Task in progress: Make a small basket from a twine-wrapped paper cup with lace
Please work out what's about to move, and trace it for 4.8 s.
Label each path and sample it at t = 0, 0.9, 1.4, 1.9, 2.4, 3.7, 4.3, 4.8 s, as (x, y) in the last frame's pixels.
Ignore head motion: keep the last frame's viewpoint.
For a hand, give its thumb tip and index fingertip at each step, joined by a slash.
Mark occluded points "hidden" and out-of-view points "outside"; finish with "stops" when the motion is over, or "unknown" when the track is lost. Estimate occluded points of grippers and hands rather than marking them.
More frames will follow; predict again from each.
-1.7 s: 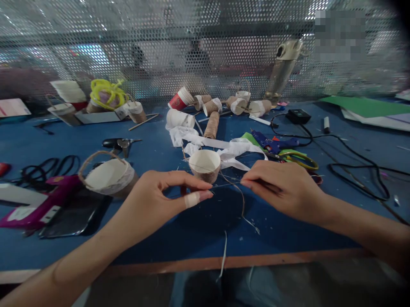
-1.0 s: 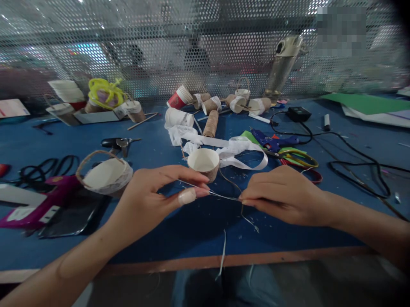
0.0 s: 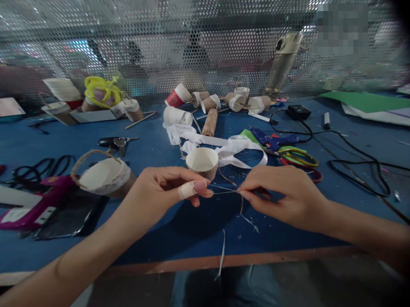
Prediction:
thin silver wire strands: (232, 191) (234, 188) (233, 198) (233, 204) (237, 209) (230, 205) (229, 221) (236, 217)
left hand: (205, 184)/(207, 187) (203, 201)/(221, 202) (202, 198)/(218, 176) (205, 196)/(202, 156) (210, 197)/(212, 184) (212, 206)/(211, 209) (210, 206)/(213, 214) (204, 209)/(216, 207)
right hand: (245, 193)/(245, 199) (248, 186)/(247, 193) (248, 200)/(249, 208) (253, 207)/(245, 207) (258, 220)/(248, 212) (245, 205)/(240, 203) (249, 219)/(246, 223) (254, 217)/(249, 220)

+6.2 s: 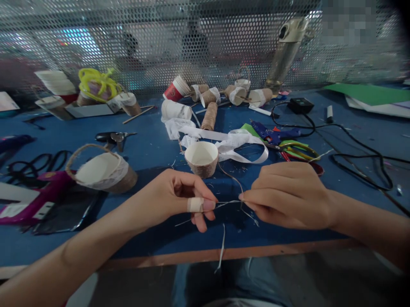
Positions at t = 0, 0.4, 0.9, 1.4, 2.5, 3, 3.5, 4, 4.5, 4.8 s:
thin silver wire strands: (234, 202) (229, 204) (230, 196) (229, 197) (231, 204) (232, 210) (233, 203) (230, 201) (231, 194) (232, 193)
left hand: (218, 204)/(214, 209) (218, 207)/(215, 212) (211, 201)/(220, 200) (209, 215)/(218, 202) (216, 207)/(212, 207) (214, 211)/(223, 212) (217, 213)/(221, 205) (214, 206)/(220, 207) (207, 201)/(220, 197) (208, 208)/(220, 198)
right hand: (248, 198)/(246, 200) (253, 200)/(244, 209) (248, 195)/(239, 197) (245, 196)/(239, 200) (245, 201)/(241, 200) (248, 209)/(244, 211) (248, 203)/(246, 204) (249, 204)/(241, 203) (246, 196)/(244, 196) (246, 196)/(243, 195)

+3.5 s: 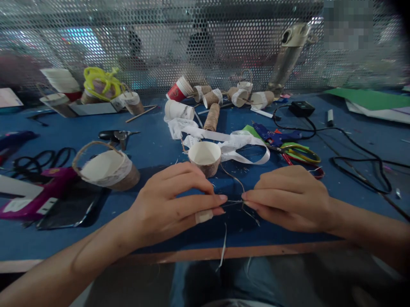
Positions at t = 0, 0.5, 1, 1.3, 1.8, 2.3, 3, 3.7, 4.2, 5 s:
thin silver wire strands: (236, 201) (233, 200) (234, 193) (235, 192) (234, 197) (233, 192) (232, 200) (230, 198) (231, 201) (230, 195)
left hand: (221, 210)/(225, 203) (218, 204)/(223, 205) (210, 199)/(224, 196) (212, 206)/(223, 197) (218, 203)/(218, 204) (214, 195)/(218, 198) (215, 202)/(217, 203) (214, 202)/(216, 203) (215, 203)/(215, 203) (212, 197)/(217, 201)
right hand: (251, 202)/(249, 203) (251, 203)/(244, 202) (249, 195)/(246, 195) (249, 195)/(245, 195) (253, 197)/(247, 197) (248, 192)/(244, 192) (244, 202)/(244, 209) (240, 201)/(241, 204) (242, 204)/(251, 214) (243, 198)/(239, 198)

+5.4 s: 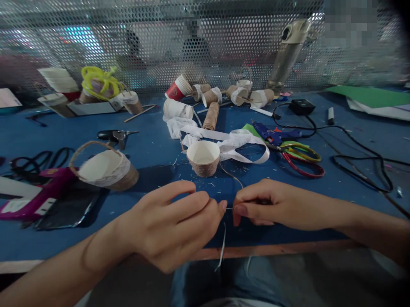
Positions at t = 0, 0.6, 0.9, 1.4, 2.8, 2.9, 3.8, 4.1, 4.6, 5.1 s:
thin silver wire strands: (230, 208) (231, 212) (228, 199) (229, 202) (233, 211) (233, 211) (231, 205) (230, 203) stops
left hand: (213, 224)/(217, 216) (224, 215)/(214, 225) (217, 199)/(216, 203) (215, 207)/(212, 210) (226, 213)/(212, 225) (223, 211)/(213, 221) (221, 210)/(215, 218) (218, 205)/(216, 211) (214, 206)/(210, 204) (219, 208)/(218, 204)
right hand: (235, 216)/(245, 229) (252, 223)/(237, 209) (243, 198)/(239, 199) (239, 204)/(245, 214) (255, 220)/(238, 205) (252, 221)/(238, 205) (249, 205)/(243, 205) (248, 207)/(244, 202) (236, 209)/(249, 220) (241, 203)/(247, 207)

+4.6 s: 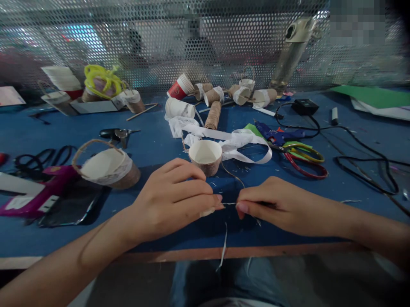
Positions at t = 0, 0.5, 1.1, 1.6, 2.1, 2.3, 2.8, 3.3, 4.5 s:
thin silver wire strands: (231, 204) (232, 202) (237, 215) (232, 227) (236, 234) (238, 205) (237, 196) (235, 196) (230, 209)
left hand: (217, 206)/(212, 204) (221, 208)/(221, 204) (231, 221)/(221, 207) (240, 226)/(219, 214) (234, 219)/(219, 219) (221, 208)/(220, 208) (217, 208)/(218, 198) (211, 204)/(213, 200) (217, 213)/(217, 219)
right hand: (238, 209)/(251, 221) (243, 204)/(249, 207) (238, 214)/(232, 208) (235, 220)/(240, 228) (245, 216)/(238, 215) (246, 195)/(241, 196) (248, 188)/(244, 188) (251, 194)/(248, 197) (249, 206)/(247, 211)

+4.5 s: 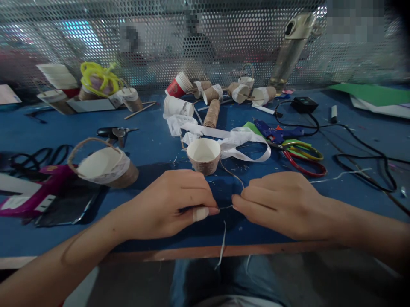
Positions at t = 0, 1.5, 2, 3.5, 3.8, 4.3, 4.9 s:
thin silver wire strands: (228, 207) (232, 209) (233, 194) (233, 196) (232, 196) (235, 196) (230, 196)
left hand: (215, 211)/(216, 217) (210, 218)/(213, 213) (209, 198)/(220, 192) (215, 203)/(222, 210) (216, 211)/(218, 215) (213, 199)/(228, 199) (215, 202)/(216, 196)
right hand: (248, 204)/(246, 210) (247, 211)/(244, 213) (247, 197)/(247, 199) stops

